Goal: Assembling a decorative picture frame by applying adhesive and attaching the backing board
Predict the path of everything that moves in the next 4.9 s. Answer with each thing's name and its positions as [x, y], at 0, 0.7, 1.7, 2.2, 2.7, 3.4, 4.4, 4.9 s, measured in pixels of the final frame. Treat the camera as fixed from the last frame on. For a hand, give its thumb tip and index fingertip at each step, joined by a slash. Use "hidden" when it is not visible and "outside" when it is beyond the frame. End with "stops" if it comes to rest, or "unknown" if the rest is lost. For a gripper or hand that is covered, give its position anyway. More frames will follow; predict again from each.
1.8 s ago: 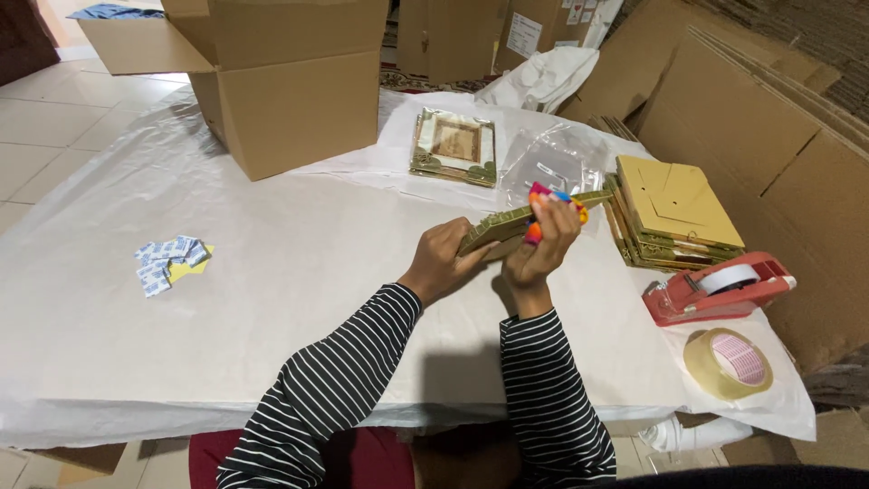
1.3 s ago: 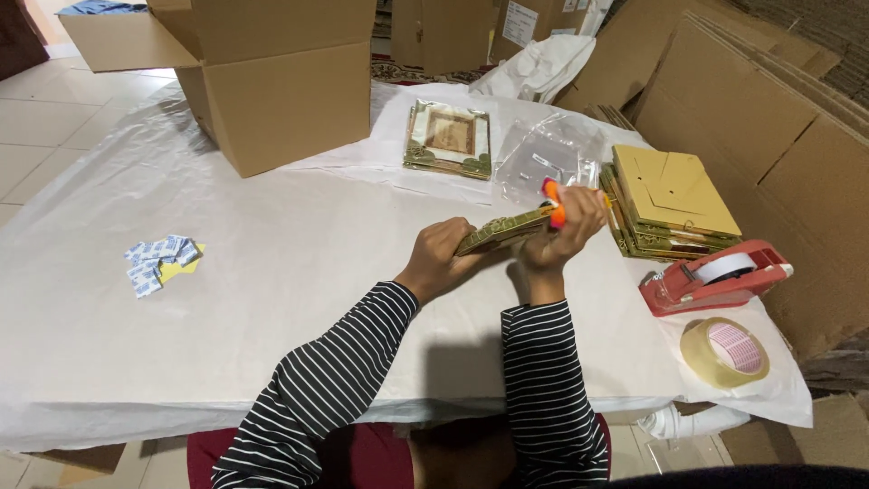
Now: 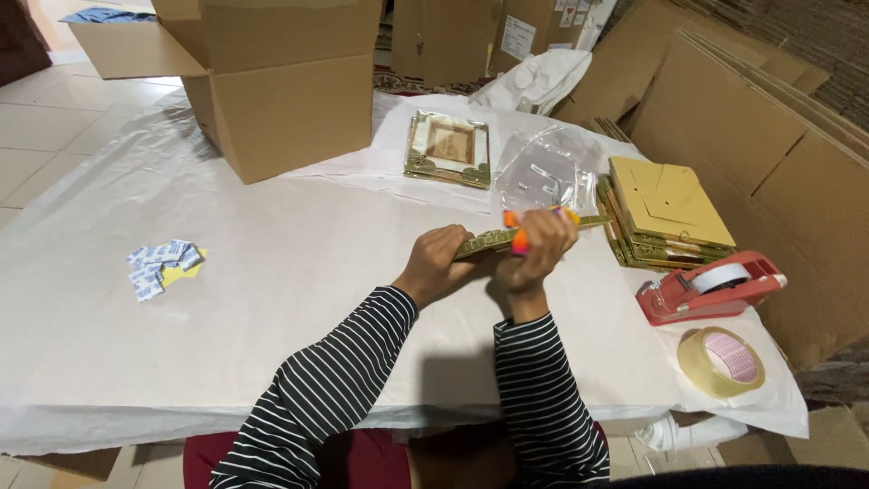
gold and green picture frame: [523, 238] [526, 236] [527, 246] [501, 239] [509, 234] [512, 236] [521, 234] [506, 233]
small multicolored cloth: [523, 231] [557, 214] [502, 251] [590, 240] [595, 226] [570, 224] [497, 221] [567, 206]
left hand: [485, 252]/[473, 247] [477, 249]/[469, 245] [472, 249]/[471, 245] [458, 234]/[424, 207] [457, 226]/[432, 218] [458, 227]/[438, 218] [466, 233]/[452, 220] [461, 228]/[447, 210]
right hand: [519, 249]/[517, 215] [557, 239]/[563, 200] [465, 257]/[501, 235] [572, 230]/[591, 232] [598, 218]/[609, 217] [562, 221]/[568, 220] [475, 236]/[485, 205] [557, 202]/[567, 194]

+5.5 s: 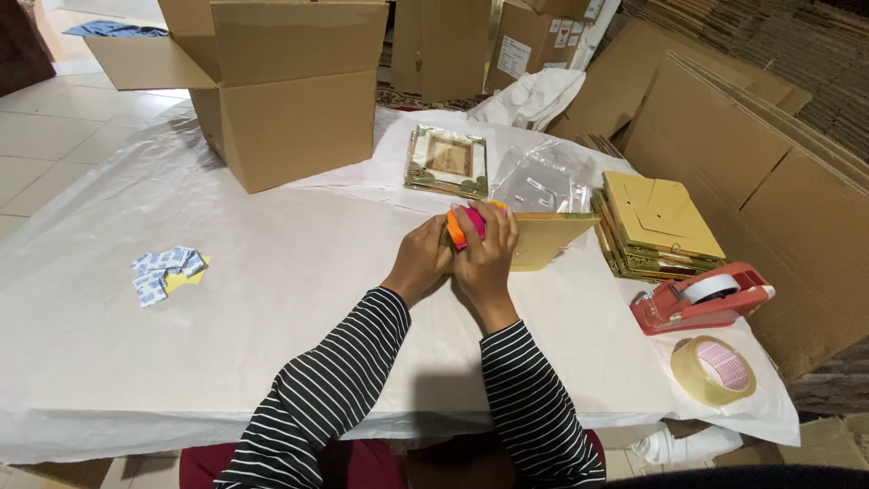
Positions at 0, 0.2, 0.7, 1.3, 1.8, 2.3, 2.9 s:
gold and green picture frame: [523, 238] [521, 237] [509, 240] [508, 237] [520, 236] [499, 235] [507, 238]
small multicolored cloth: [468, 224] [483, 221] [573, 207] [524, 208] [466, 216] [529, 211] [543, 205]
right hand: [461, 235]/[454, 206] [472, 226]/[476, 206] [573, 222]/[573, 209] [521, 222]/[522, 197] [452, 228]/[453, 204] [520, 215]/[529, 200] [546, 209]/[536, 197]

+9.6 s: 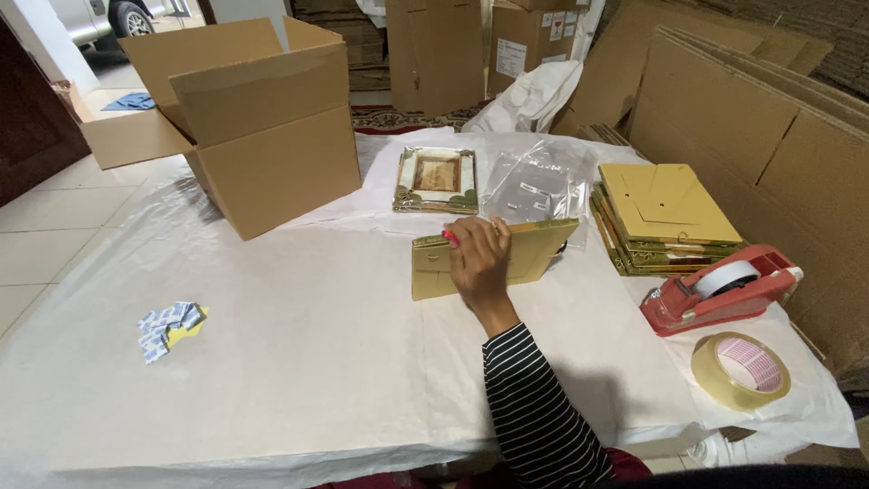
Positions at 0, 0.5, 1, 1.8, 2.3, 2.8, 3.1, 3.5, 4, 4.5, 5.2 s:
small multicolored cloth: [452, 238] [504, 216] [456, 231] [495, 220] [458, 241] [477, 231] [441, 248] [454, 242] [460, 236] [478, 231] [540, 228]
right hand: [450, 239]/[446, 229] [502, 216]/[500, 210] [457, 231]/[452, 223] [494, 221]/[494, 210] [449, 245]/[444, 221] [464, 243]/[467, 213] [437, 255]/[426, 233] [444, 252]/[451, 222] [451, 252]/[459, 219] [478, 242]/[492, 206] [535, 229]/[557, 215]

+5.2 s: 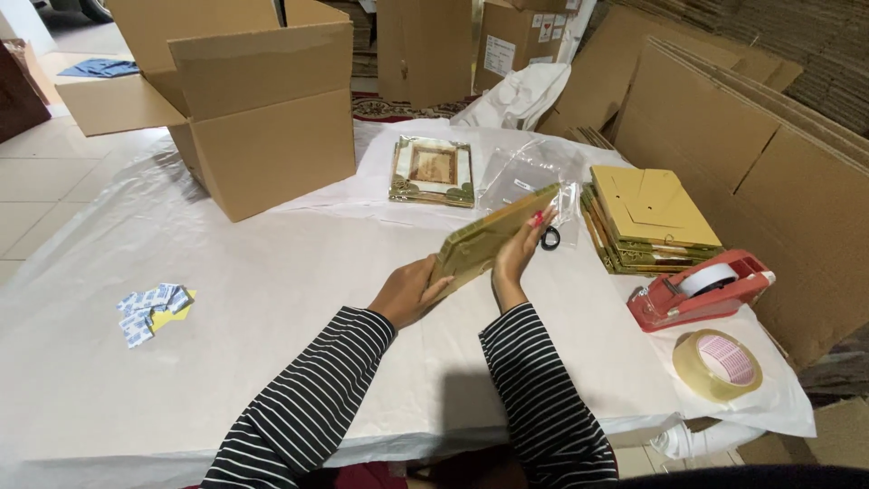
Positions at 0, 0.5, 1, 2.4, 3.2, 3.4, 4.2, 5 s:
gold and green picture frame: [492, 240] [495, 242] [492, 243] [477, 230] [465, 227] [464, 228] [438, 223] [481, 231]
small multicolored cloth: [538, 219] [548, 209] [540, 207] [478, 222] [445, 229] [464, 221] [414, 234] [523, 226]
left hand: [450, 277]/[438, 267] [454, 281]/[448, 264] [452, 281]/[444, 268] [449, 268]/[434, 251] [434, 263]/[427, 248] [437, 261]/[429, 251] [412, 240]/[406, 236] [428, 265]/[425, 246]
right hand: [534, 219]/[554, 206] [543, 207]/[566, 190] [539, 204]/[558, 184] [469, 224]/[495, 193] [431, 246]/[439, 204] [451, 228]/[469, 193] [419, 253]/[406, 227] [528, 220]/[546, 204]

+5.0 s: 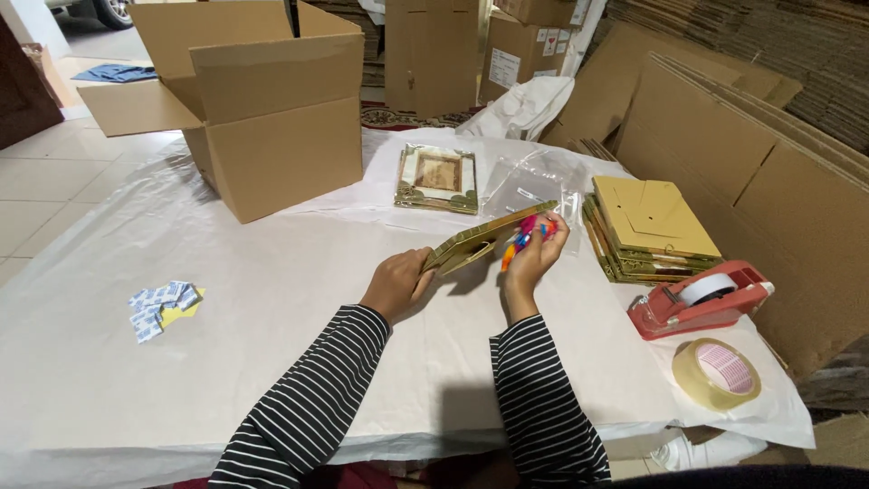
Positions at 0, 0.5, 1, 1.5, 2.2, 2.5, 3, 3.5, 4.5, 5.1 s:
gold and green picture frame: [486, 239] [477, 238] [473, 235] [462, 228] [460, 230] [457, 232] [444, 228] [435, 227] [428, 223] [445, 230]
small multicolored cloth: [528, 235] [481, 271] [493, 270] [505, 268] [525, 256] [491, 275] [461, 257] [434, 242] [418, 231] [446, 225]
left hand: [433, 271]/[431, 252] [427, 266]/[425, 249] [429, 262]/[421, 245] [426, 251]/[416, 235] [433, 255]/[421, 238] [432, 256]/[416, 236] [422, 253]/[407, 229] [417, 246]/[401, 232] [413, 249]/[398, 230] [427, 256]/[416, 237]
right hand: [533, 229]/[551, 214] [477, 280]/[472, 244] [442, 273]/[444, 260] [500, 256]/[499, 255] [507, 259]/[521, 244] [478, 273]/[493, 266] [415, 281]/[412, 287] [425, 256]/[420, 249] [420, 272]/[418, 228] [434, 268]/[446, 219]

